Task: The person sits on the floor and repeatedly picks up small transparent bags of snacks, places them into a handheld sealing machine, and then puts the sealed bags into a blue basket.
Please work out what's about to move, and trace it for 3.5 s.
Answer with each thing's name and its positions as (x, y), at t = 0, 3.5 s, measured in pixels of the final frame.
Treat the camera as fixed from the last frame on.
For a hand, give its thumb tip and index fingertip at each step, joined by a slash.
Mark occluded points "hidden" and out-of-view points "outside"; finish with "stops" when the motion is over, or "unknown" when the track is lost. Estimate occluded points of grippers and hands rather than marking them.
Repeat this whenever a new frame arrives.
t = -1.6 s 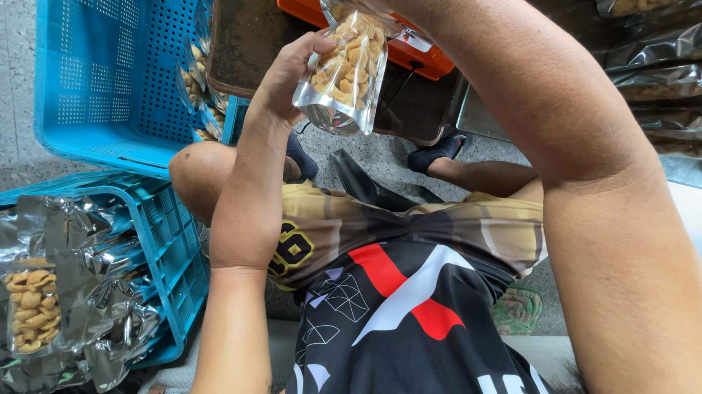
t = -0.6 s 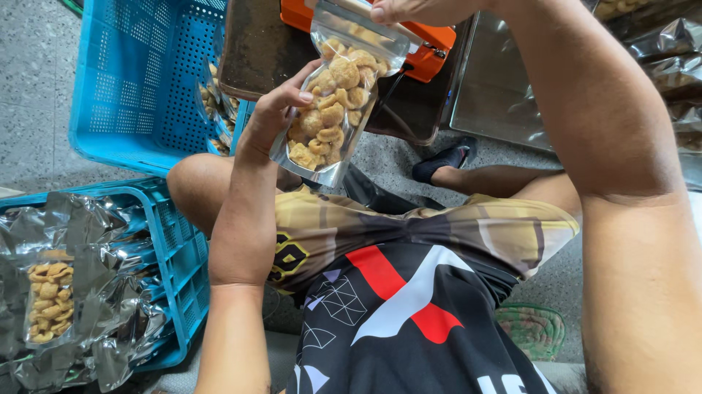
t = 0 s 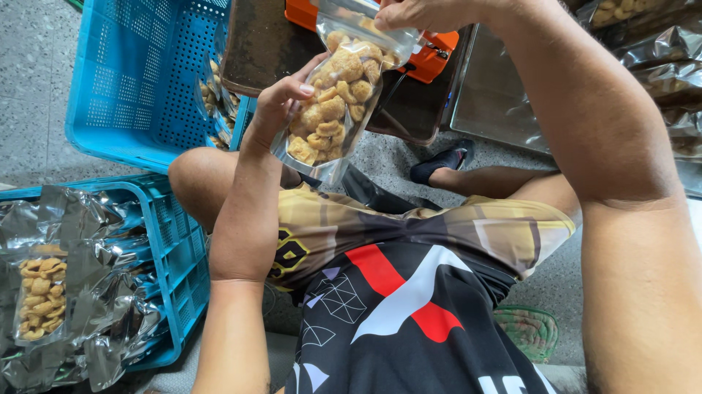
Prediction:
clear silver snack pouch: (338, 96) (202, 111)
left hand: (304, 88)/(342, 53) (187, 109)/(178, 109)
right hand: (378, 18)/(384, 15) (129, 53)/(116, 29)

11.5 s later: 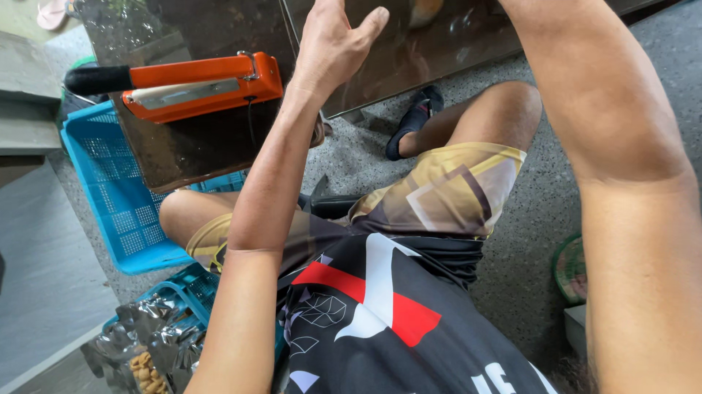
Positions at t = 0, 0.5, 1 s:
clear silver snack pouch: hidden (254, 173) (213, 149)
left hand: (382, 17)/outside (244, 187)/(242, 136) (188, 144)/(216, 132)

